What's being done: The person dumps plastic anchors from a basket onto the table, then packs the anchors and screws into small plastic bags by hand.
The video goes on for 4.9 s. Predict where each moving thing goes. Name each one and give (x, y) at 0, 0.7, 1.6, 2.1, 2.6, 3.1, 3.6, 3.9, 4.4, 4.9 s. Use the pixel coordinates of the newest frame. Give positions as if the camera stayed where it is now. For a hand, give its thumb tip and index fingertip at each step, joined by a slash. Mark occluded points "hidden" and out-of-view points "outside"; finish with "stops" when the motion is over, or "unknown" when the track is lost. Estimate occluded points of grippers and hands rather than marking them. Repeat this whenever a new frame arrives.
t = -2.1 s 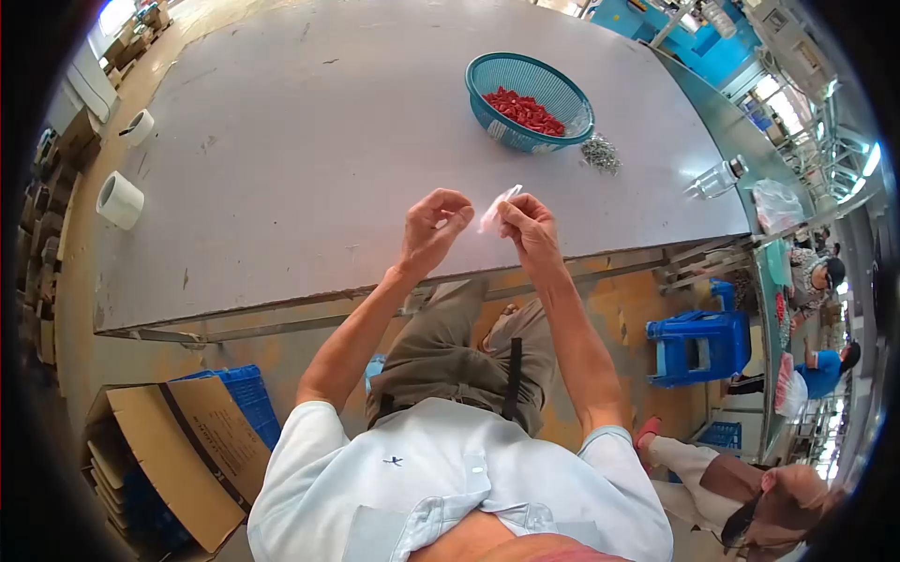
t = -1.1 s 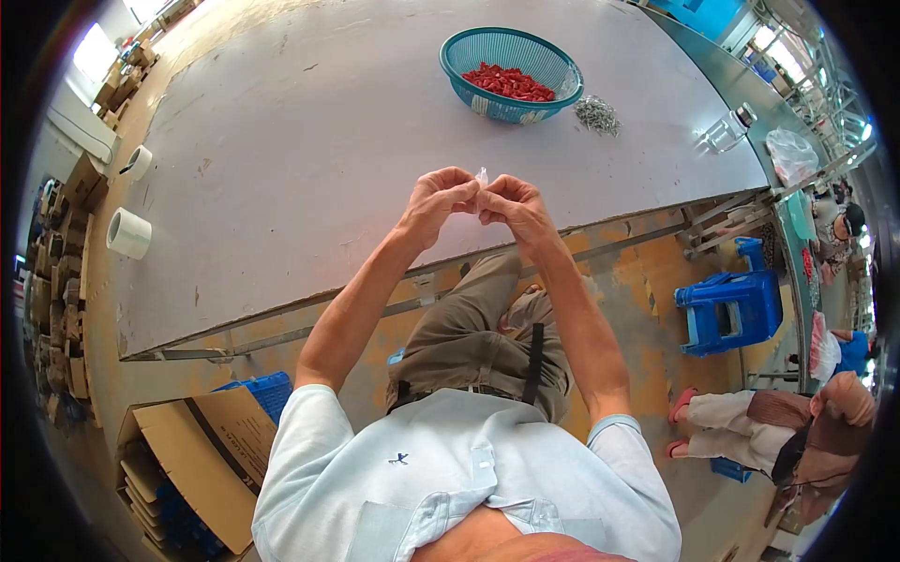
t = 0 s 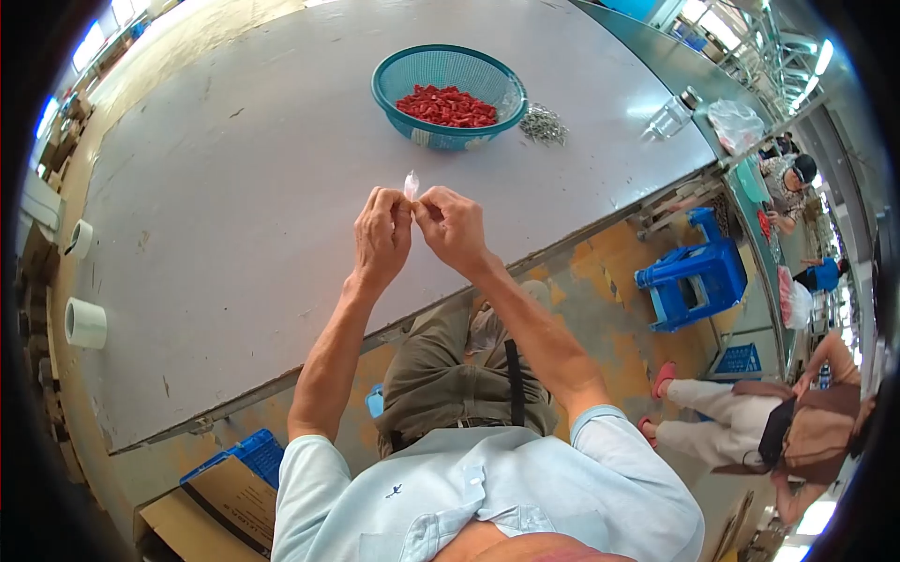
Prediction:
teal plastic basket: (449, 96) (449, 96) (461, 93) (433, 106) (416, 107) (414, 99) (440, 76) (432, 71) (431, 62) (427, 59)
pile of red plastic anchors: (446, 107) (446, 107) (459, 108) (432, 125) (415, 124) (419, 115) (439, 94) (430, 92) (427, 90) (426, 98)
stack of small clear plastic bags: (411, 188) (407, 186) (394, 193) (391, 185) (388, 181) (346, 178) (346, 201) stops
left hand: (405, 203)/(400, 203) (404, 195)/(406, 197) (386, 186)/(391, 193) (388, 187)/(390, 192) (387, 186)/(388, 191) (344, 183)/(346, 188) (365, 148)/(351, 140) (380, 91)/(352, 91) (373, 91)/(375, 90) (373, 83)/(368, 92)
right hand: (418, 204)/(421, 208) (422, 190)/(414, 198) (489, 121)/(495, 123) (480, 142)/(489, 142) (472, 125)/(480, 136) (473, 123)/(478, 113) (499, 106)/(507, 98) (494, 100)/(505, 98) (471, 100)/(479, 90) (473, 91)/(469, 88)

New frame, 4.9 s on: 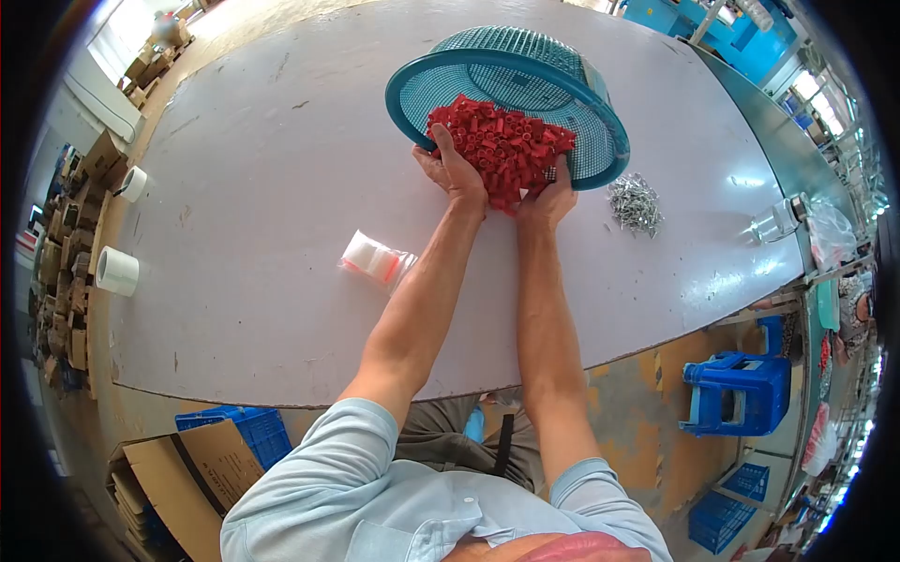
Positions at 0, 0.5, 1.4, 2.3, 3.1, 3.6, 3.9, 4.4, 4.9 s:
teal plastic basket: (509, 101) (518, 111) (514, 152) (547, 105) (466, 61) (274, 176) (271, 191) stops
pile of red plastic anchors: (502, 148) (505, 174) (499, 186) stops
left hand: (434, 120)/(433, 126) (435, 121)/(442, 125) (439, 148)/(436, 145) (484, 163)/(477, 153) (397, 245)/(389, 251) (436, 310)/(432, 299) (430, 284)/(420, 247) (418, 277)/(423, 251) (467, 311)/(452, 319)
right hand: (560, 154)/(558, 146) (570, 155)/(569, 149) (594, 176)/(585, 156) (603, 158)/(609, 151) (493, 131)/(491, 124) (323, 148)/(348, 169) (386, 166)/(413, 156) (539, 349)/(540, 343) (551, 343)/(553, 338)

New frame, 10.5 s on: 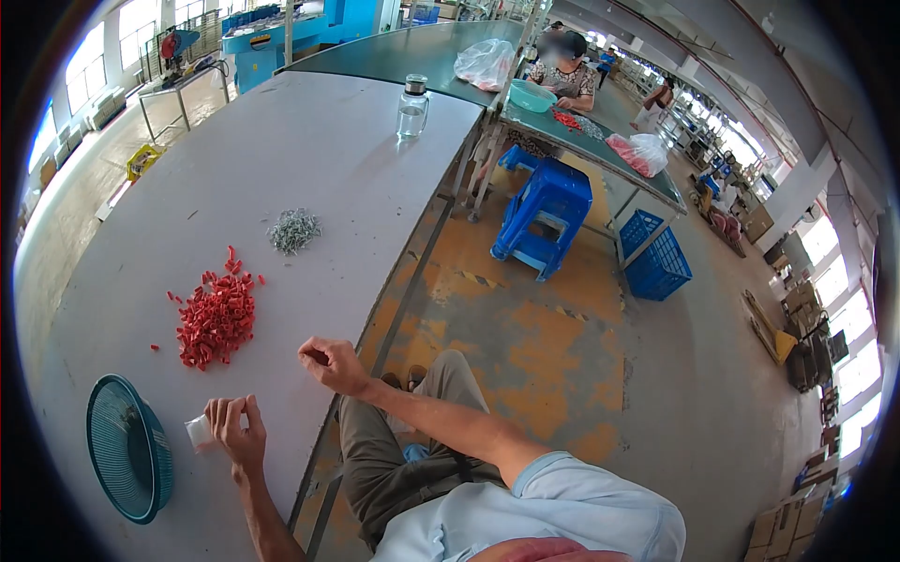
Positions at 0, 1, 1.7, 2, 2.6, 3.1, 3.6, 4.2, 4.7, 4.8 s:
right hand: (305, 355)/(304, 354) (490, 81)/(526, 63) (500, 106)/(536, 80) (503, 105)/(534, 85) (518, 104)/(546, 95) (517, 101)/(548, 88) (512, 108)/(547, 90) (509, 128)/(537, 110) (475, 216)/(493, 179) (470, 241)/(485, 202)

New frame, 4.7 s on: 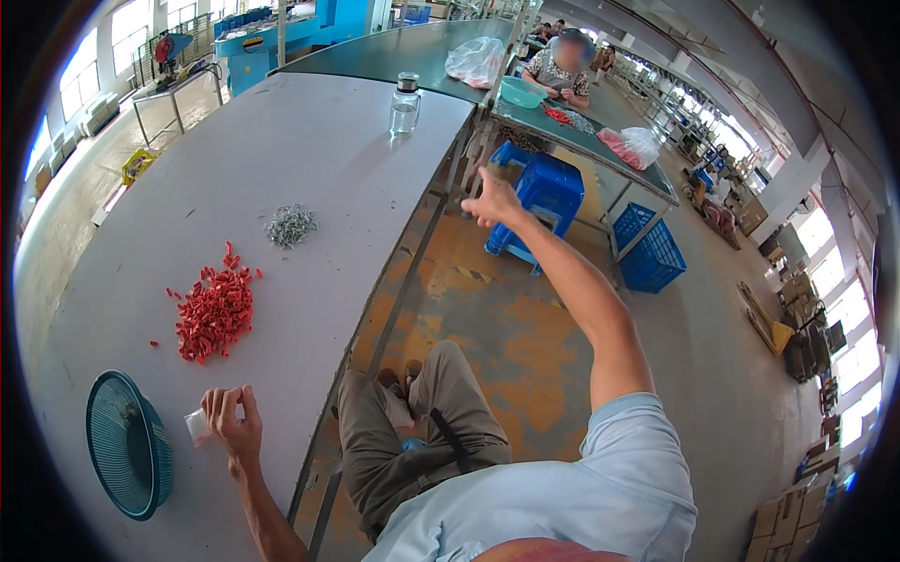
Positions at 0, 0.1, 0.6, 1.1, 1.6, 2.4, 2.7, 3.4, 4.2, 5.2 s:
left hand: (243, 387)/(241, 397) (244, 387)/(242, 397) (246, 387)/(244, 396) (250, 387)/(247, 396) (241, 386)/(238, 396) (242, 388)/(240, 398) (251, 386)/(247, 396) (256, 391)/(253, 401) (265, 389)/(262, 400) (280, 390)/(276, 399)
right hand: (467, 206)/(484, 170) (463, 230)/(477, 193) (459, 337)/(463, 303) (477, 310)/(483, 275) (516, 94)/(532, 68) (502, 151)/(511, 134) (449, 332)/(450, 316) (456, 370)/(455, 354) (486, 435)/(482, 433) (495, 454)/(491, 452)

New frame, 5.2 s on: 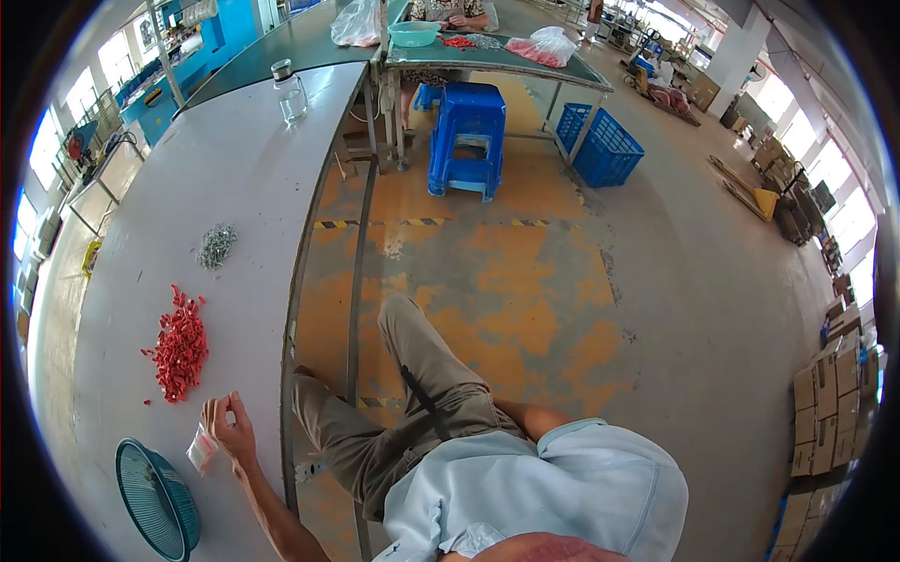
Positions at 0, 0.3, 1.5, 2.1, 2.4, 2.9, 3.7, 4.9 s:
stack of small clear plastic bags: (202, 450) (202, 450) (202, 450) (202, 450) (202, 450) (202, 450) (201, 447) (202, 400)
left hand: (231, 394)/(231, 403) (237, 394)/(236, 401) (295, 397)/(281, 368) (287, 392)/(268, 365) (282, 393)/(263, 373) (270, 394)/(256, 389) (208, 454)/(190, 444) (204, 394)/(194, 401)
right hand: (475, 394)/(473, 392) (474, 388)/(473, 387) (410, 373)/(414, 377) (440, 329)/(444, 328) (408, 276)/(409, 273) (243, 331)/(240, 329) (198, 435)/(197, 424) (192, 393)/(202, 393)

